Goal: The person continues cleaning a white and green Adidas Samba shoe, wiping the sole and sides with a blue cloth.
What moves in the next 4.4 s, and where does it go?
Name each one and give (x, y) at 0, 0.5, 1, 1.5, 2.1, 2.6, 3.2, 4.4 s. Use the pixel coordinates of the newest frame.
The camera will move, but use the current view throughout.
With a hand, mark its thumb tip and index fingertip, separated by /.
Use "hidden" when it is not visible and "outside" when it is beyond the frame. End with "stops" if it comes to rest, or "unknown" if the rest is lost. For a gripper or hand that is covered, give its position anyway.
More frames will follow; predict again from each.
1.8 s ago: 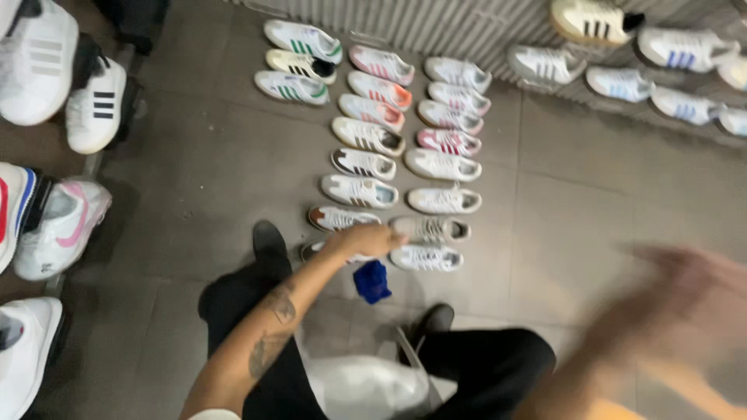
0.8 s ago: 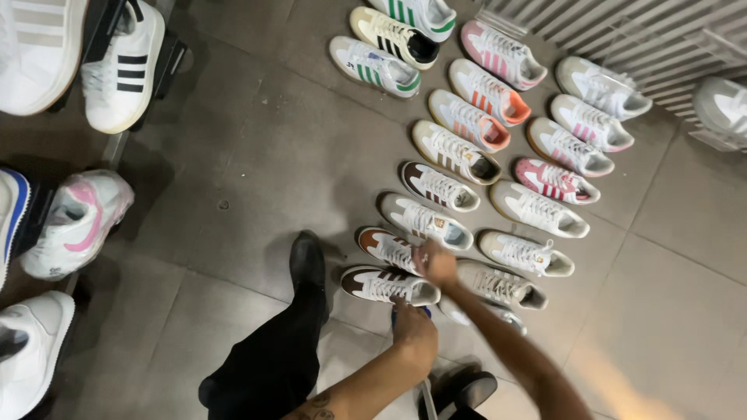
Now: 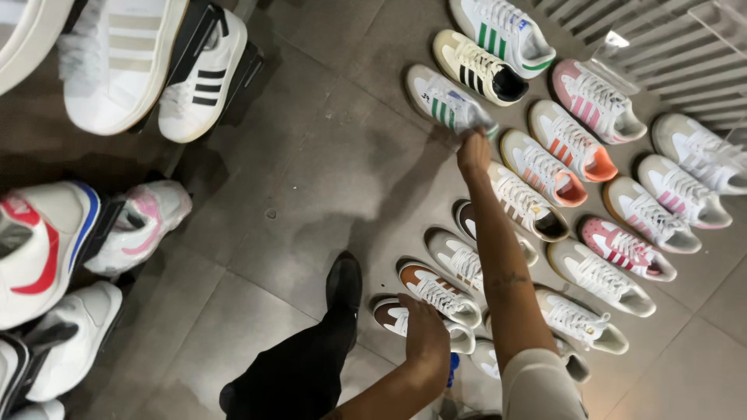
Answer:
white Adidas Samba shoe with green stripes: (449, 104) (480, 167) (497, 401) (517, 377) (516, 412) outside outside outside
blue cloth: (453, 367) (453, 367) (453, 367) (440, 364) (411, 382) outside outside outside
left hand: (437, 370)/(433, 322) (476, 307)/(429, 261) outside/(438, 384) (396, 391)/(452, 362) outside/(446, 367) outside outside unknown
right hand: (465, 144)/(452, 137) (500, 245)/(502, 249) outside (428, 374)/(465, 368) (422, 393)/(430, 382) outside outside unknown

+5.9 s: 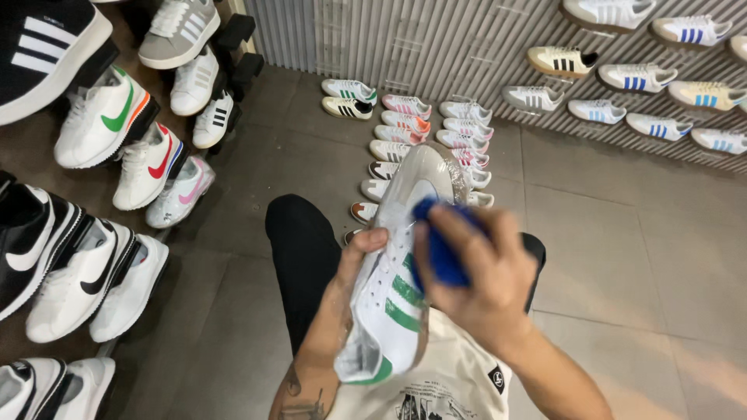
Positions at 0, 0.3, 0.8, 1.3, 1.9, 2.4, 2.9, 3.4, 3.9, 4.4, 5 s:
white Adidas Samba shoe with green stripes: (394, 266) (371, 244) (399, 247) (396, 260) (390, 258) (397, 263) (402, 259) (387, 224) (357, 242) (384, 227) (371, 236)
blue cloth: (446, 243) (397, 303) (446, 240) (442, 244) (432, 250) (465, 224) (450, 252) (423, 274) (396, 313) (394, 303) (402, 249)
left hand: (368, 264)/(385, 228) (359, 218)/(405, 223) (396, 247)/(391, 182) (380, 250)/(391, 218) (384, 228)/(420, 235) (389, 252)/(401, 191) (406, 253)/(402, 188) (383, 227)/(367, 179) (337, 213)/(379, 207) (361, 205)/(395, 208) (348, 204)/(387, 198)
right hand: (410, 250)/(427, 227) (385, 288)/(397, 263) (420, 237)/(429, 215) (411, 251)/(419, 228) (422, 239)/(436, 216) (455, 214)/(466, 196) (445, 231)/(457, 208) (413, 256)/(427, 232) (385, 299)/(393, 269) (372, 304)/(374, 278) (384, 253)/(389, 231)

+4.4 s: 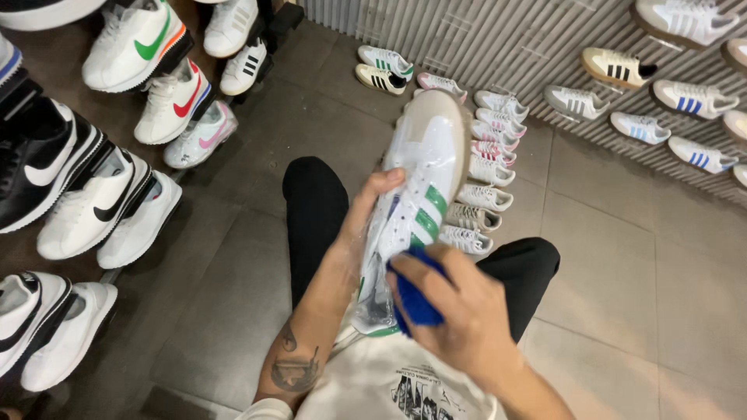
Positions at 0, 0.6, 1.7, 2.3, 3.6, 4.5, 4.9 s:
white Adidas Samba shoe with green stripes: (414, 208) (400, 215) (385, 183) (392, 206) (377, 175) stops
blue cloth: (417, 288) (437, 234) (429, 280) (437, 308) (448, 264) (506, 213) (514, 211)
left hand: (396, 181)/(428, 190) (383, 177)/(424, 178) (360, 161)/(411, 178) (374, 185)/(407, 189) (346, 163)/(398, 162) (404, 206)/(422, 166) (406, 199)/(420, 177)
right hand: (393, 285)/(401, 258) (417, 235)/(426, 213) (417, 267)/(426, 245) (432, 283)/(441, 267) (433, 258)/(440, 242) (514, 199)/(521, 179) (502, 187)/(516, 170)

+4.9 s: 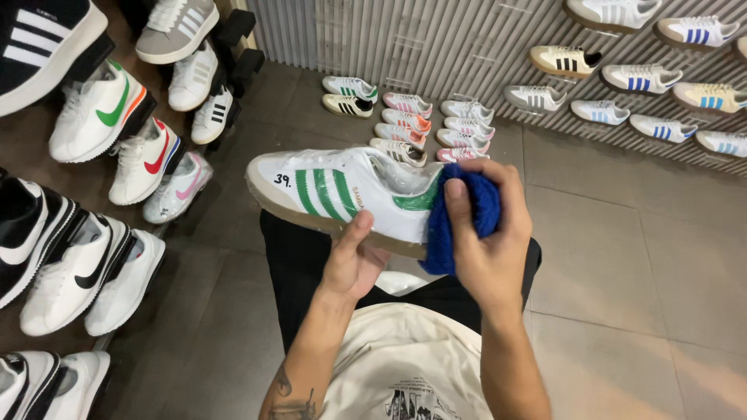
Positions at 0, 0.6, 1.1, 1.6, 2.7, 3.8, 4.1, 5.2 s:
white Adidas Samba shoe with green stripes: (344, 196) (355, 196) (322, 205) (337, 219) (327, 223) (447, 256) (426, 249) (403, 224)
blue cloth: (462, 217) (446, 247) (423, 264) (430, 242) (424, 246) (558, 230) (534, 200) (451, 211)
left hand: (371, 220)/(385, 196) (366, 200)/(387, 192) (395, 224)/(367, 198) (400, 241)/(379, 208) (379, 228)/(383, 205) (339, 231)/(391, 204) (386, 232)/(423, 232) (377, 236)/(390, 200)
right hand: (448, 197)/(457, 180) (435, 232)/(446, 216) (425, 237)/(434, 225) (427, 218)/(433, 205) (429, 219)/(439, 203) (555, 220)/(537, 177) (505, 202)/(551, 160) (432, 216)/(449, 193)

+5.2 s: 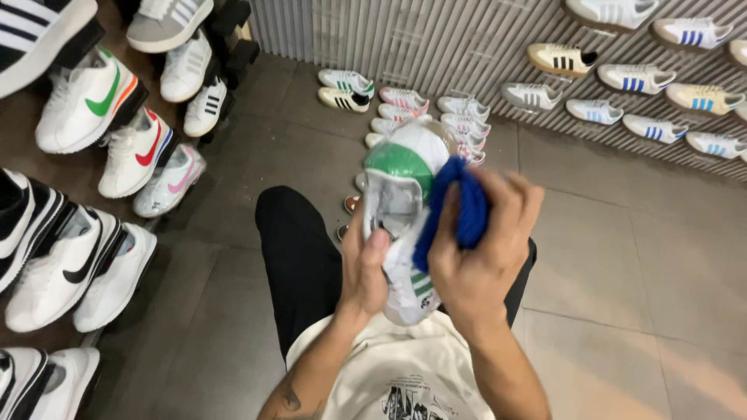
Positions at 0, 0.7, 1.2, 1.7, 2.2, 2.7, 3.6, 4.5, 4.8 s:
white Adidas Samba shoe with green stripes: (405, 222) (367, 189) (360, 207) (377, 214) (379, 204) (358, 198) (355, 202) (362, 200) (325, 191)
blue cloth: (455, 210) (404, 250) (419, 267) (426, 246) (400, 260) (394, 286) (408, 286) (420, 258) (394, 288)
left hand: (379, 233)/(392, 197) (353, 231)/(348, 188) (315, 209)/(357, 186) (338, 195)/(373, 180) (357, 206)/(348, 172) (326, 203)/(338, 177) (308, 204)/(347, 167) (309, 209)/(321, 176) (282, 208)/(290, 175)
right hand: (435, 215)/(454, 191) (394, 257)/(401, 226) (402, 259)/(415, 230) (419, 244)/(437, 219) (408, 277)/(397, 235) (396, 295)/(381, 259) (396, 284)/(412, 248) (398, 275)/(409, 237) (400, 301)/(386, 261)

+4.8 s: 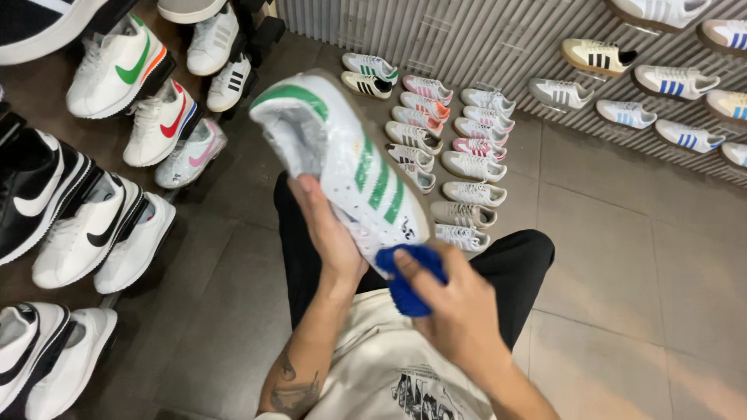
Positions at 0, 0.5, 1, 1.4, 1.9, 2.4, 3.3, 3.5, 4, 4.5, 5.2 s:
white Adidas Samba shoe with green stripes: (348, 175) (335, 176) (398, 144) (406, 148) (371, 151) (412, 182) (461, 204) (420, 182) (382, 164) (388, 180) (409, 197)
blue cloth: (412, 278) (428, 270) (422, 289) (463, 225) (430, 279) (443, 254) (498, 228) (449, 255) (446, 234) (464, 203) (466, 216)
left hand: (305, 190)/(312, 157) (289, 187)/(320, 147) (373, 190)/(393, 167) (399, 206)/(394, 165) (344, 187)/(402, 155) (379, 181)/(439, 183) (433, 214)/(465, 198) (403, 199)/(434, 179) (387, 204)/(389, 179) (414, 219)/(410, 182) (431, 197)/(398, 163)
right hand: (416, 291)/(406, 250) (415, 275)/(440, 246) (410, 284)/(440, 267) (449, 225)/(463, 208) (422, 278)/(438, 255) (435, 256)/(455, 230) (470, 231)/(498, 205) (444, 259)/(463, 229) (433, 241)/(454, 213) (448, 205)/(456, 176) (446, 210)/(456, 186)

